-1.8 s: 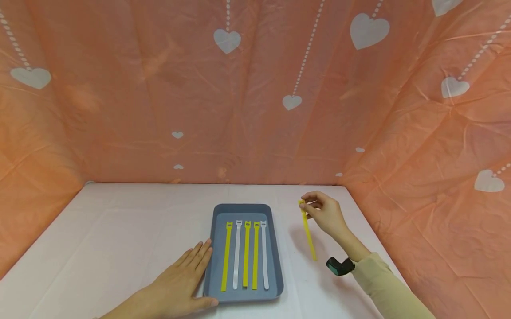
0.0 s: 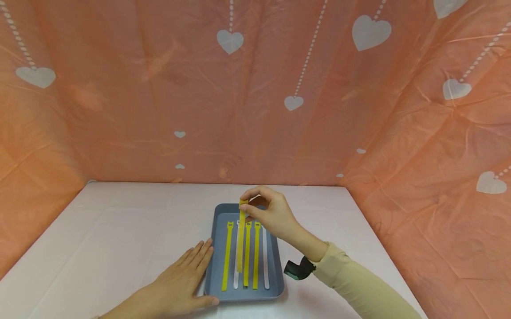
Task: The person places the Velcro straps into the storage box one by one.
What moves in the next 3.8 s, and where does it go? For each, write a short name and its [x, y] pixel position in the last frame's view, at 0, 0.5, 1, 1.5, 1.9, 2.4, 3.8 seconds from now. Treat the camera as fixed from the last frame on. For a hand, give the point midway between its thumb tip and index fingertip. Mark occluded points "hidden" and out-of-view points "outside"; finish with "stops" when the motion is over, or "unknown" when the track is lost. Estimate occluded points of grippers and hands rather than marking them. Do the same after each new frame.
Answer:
yellow Velcro strap: [241, 237] [222, 245] [220, 244] [221, 245] [221, 247] [219, 249] hidden
right hand: [237, 206] [218, 213] [217, 214] [220, 208] [219, 210] [217, 215] unknown

